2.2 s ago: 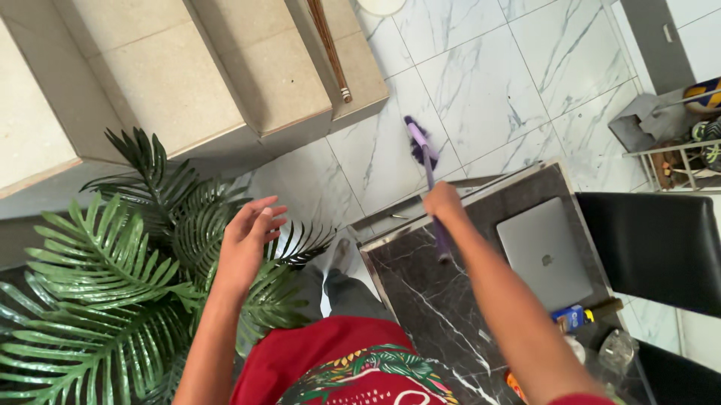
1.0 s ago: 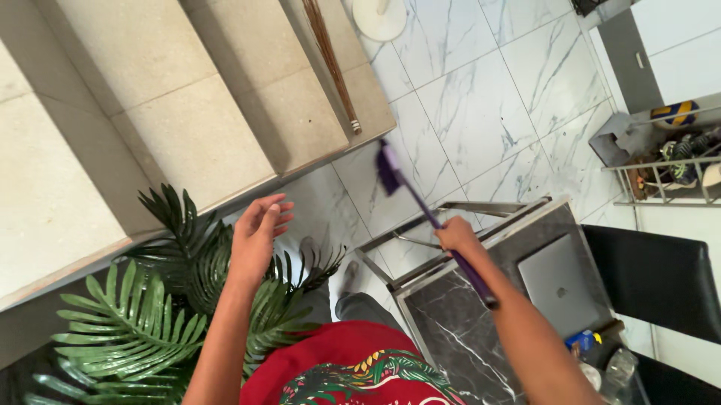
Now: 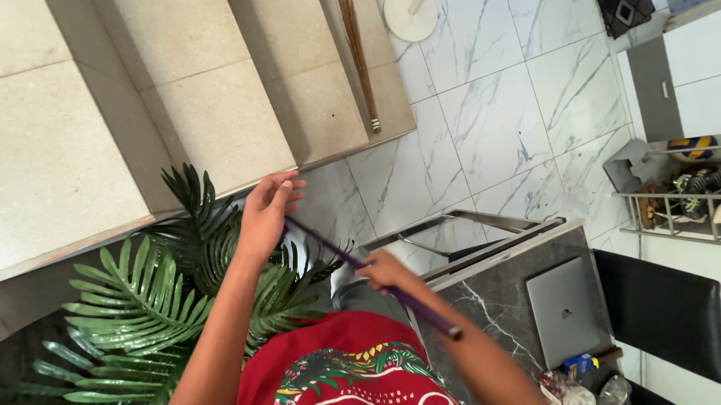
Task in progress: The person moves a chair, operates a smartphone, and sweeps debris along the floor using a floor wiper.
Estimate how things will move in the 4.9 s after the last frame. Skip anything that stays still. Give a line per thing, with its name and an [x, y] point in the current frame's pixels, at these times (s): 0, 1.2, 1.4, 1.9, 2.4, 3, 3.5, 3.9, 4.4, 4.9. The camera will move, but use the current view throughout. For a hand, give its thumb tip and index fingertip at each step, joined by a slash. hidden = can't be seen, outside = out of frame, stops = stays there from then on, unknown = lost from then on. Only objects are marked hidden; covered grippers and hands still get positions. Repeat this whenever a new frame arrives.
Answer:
purple long-handled broom: [338, 252] [394, 250] [423, 224] [515, 170] [530, 155] [514, 189] [519, 126] [500, 115] [526, 104] [544, 167]
left hand: [287, 184]/[295, 175] [314, 173]/[323, 164] [330, 156]/[337, 148] [441, 105]/[437, 103] [528, 94]/[521, 94] [574, 91]/[570, 96] [535, 40]/[533, 47] [549, 33]/[548, 41] [529, 15]/[527, 25] [573, 37]/[570, 47]
right hand: [359, 274]/[362, 273] [422, 268]/[422, 272] [445, 246]/[445, 250] [521, 194]/[527, 196] [528, 181]/[530, 183] [509, 194]/[513, 200] [514, 134]/[519, 143] [486, 120]/[491, 131] [520, 120]/[522, 129] [530, 170]/[534, 179]

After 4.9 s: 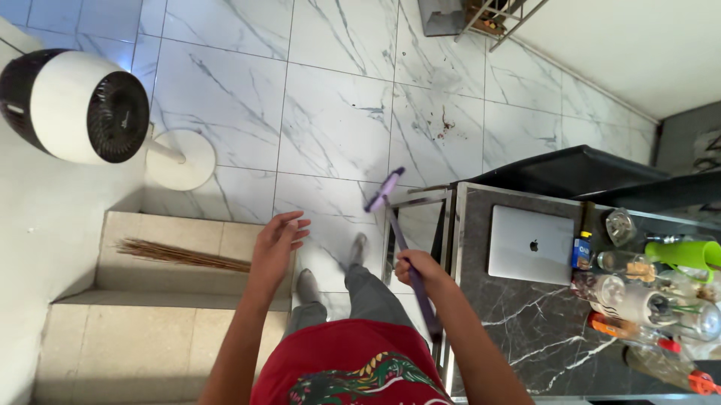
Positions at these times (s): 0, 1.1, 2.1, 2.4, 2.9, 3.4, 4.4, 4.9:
purple long-handled broom: [400, 239] [412, 180] [406, 198] [404, 194] [389, 191] [371, 193] stops
smartphone in a brown case: hidden hidden hidden [447, 358] [520, 249] [482, 211] [464, 226] [466, 225]
left hand: [292, 222]/[301, 214] [440, 209]/[447, 186] [417, 218]/[405, 224] [410, 212]/[406, 213] [393, 198]/[391, 211] [374, 193]/[374, 209] stops
right hand: [397, 253]/[406, 260] [408, 203]/[402, 215] [413, 320]/[405, 320] [467, 363]/[459, 362] [507, 291]/[520, 253] [477, 256]/[489, 207] [495, 245]/[447, 221] [447, 263]/[453, 229]

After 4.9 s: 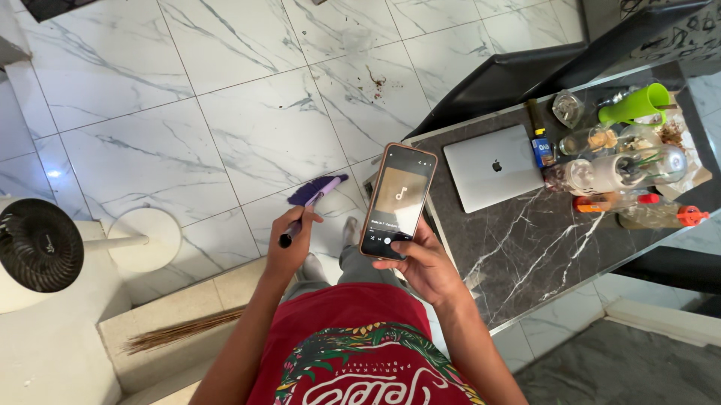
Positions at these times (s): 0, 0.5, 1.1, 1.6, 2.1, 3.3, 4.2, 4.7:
purple long-handled broom: [306, 208] [308, 203] [310, 198] [311, 195] [310, 188] [319, 188] [314, 170] [324, 169]
smartphone in a brown case: [399, 201] [397, 197] [401, 190] [425, 190] [464, 308] [441, 316] hidden hidden
left hand: [311, 208]/[315, 226] [312, 203]/[314, 223] [316, 199]/[321, 214] [317, 196]/[323, 214] [314, 191]/[318, 206] [322, 192]/[326, 206] [321, 157]/[326, 175] [331, 157]/[335, 176]
right hand: [396, 246]/[390, 209] [401, 241]/[389, 202] [412, 224]/[393, 198] [458, 193]/[406, 193] [470, 309]/[465, 305] [427, 316]/[426, 303] [414, 296]/[416, 285] [425, 285]/[420, 281]

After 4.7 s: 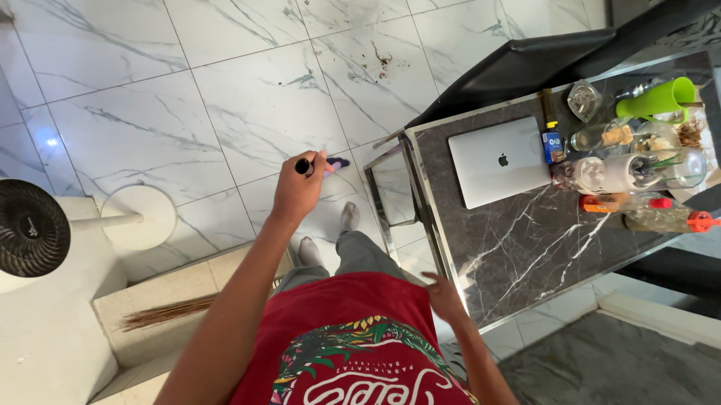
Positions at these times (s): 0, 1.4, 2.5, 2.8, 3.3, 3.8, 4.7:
purple long-handled broom: [317, 165] [349, 115] [281, 126] [230, 135] [172, 232] [205, 146] [192, 217]
left hand: [325, 153]/[328, 172] [394, 128]/[393, 108] [335, 142]/[337, 119] [300, 160]/[277, 137] [141, 266]/[142, 263] [167, 264]/[172, 260] [149, 258]/[153, 252]
right hand: [419, 284]/[415, 279] [351, 133]/[356, 139] [287, 138]/[302, 141] [264, 151]/[271, 153] [204, 223]/[217, 216] [227, 141]/[237, 135] [218, 205]/[233, 200]

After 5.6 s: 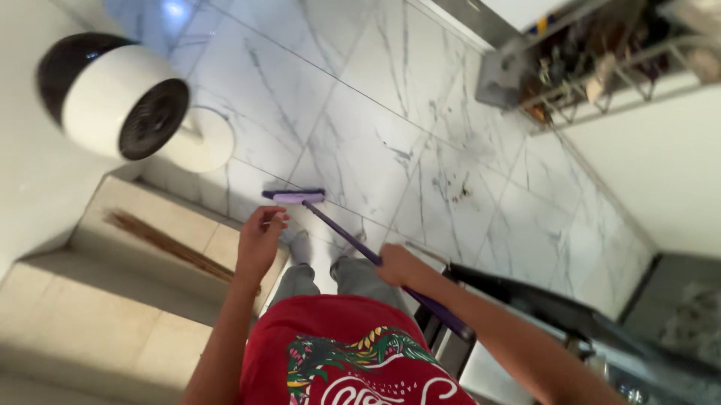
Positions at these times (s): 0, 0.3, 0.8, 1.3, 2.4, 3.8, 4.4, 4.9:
purple long-handled broom: [358, 245] [350, 193] [478, 227] [527, 255] [519, 211] [649, 214] [701, 241] outside
left hand: [278, 215]/[283, 211] [318, 206]/[321, 205] [418, 198]/[417, 198] [484, 204]/[482, 206] [477, 122]/[475, 130] [629, 153]/[620, 158] [673, 176]/[662, 182] outside
right hand: [374, 264]/[380, 261] [356, 229]/[360, 227] [486, 249]/[476, 251] [503, 254]/[500, 257] [515, 250]/[509, 245] [656, 240]/[634, 237] [709, 263]/[685, 258] outside

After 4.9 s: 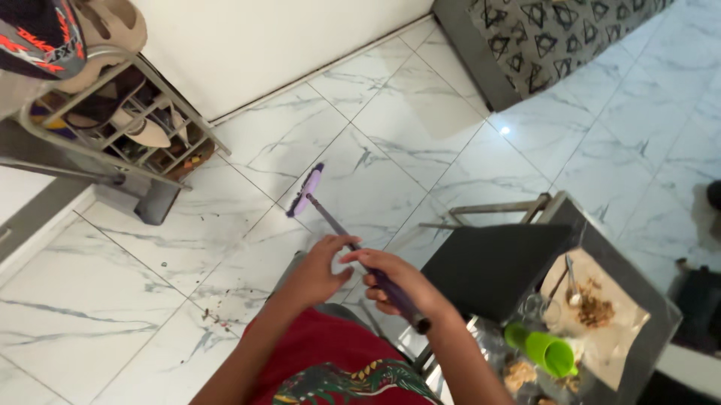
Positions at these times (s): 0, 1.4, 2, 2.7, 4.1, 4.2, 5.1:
purple long-handled broom: [342, 234] [389, 76] [372, 101] [330, 188] [417, 65] [425, 45] [355, 150]
left hand: [348, 269]/[352, 241] [466, 24]/[457, 45] [395, 71]/[403, 86] [416, 180]/[403, 158] [362, 111]/[364, 110] [363, 108]/[367, 107] [348, 113]/[352, 111]
right hand: [364, 256]/[346, 256] [384, 102]/[396, 107] [359, 134]/[364, 136] [338, 191]/[347, 194] [422, 76]/[430, 70] [428, 60]/[434, 55] [366, 150]/[373, 147]

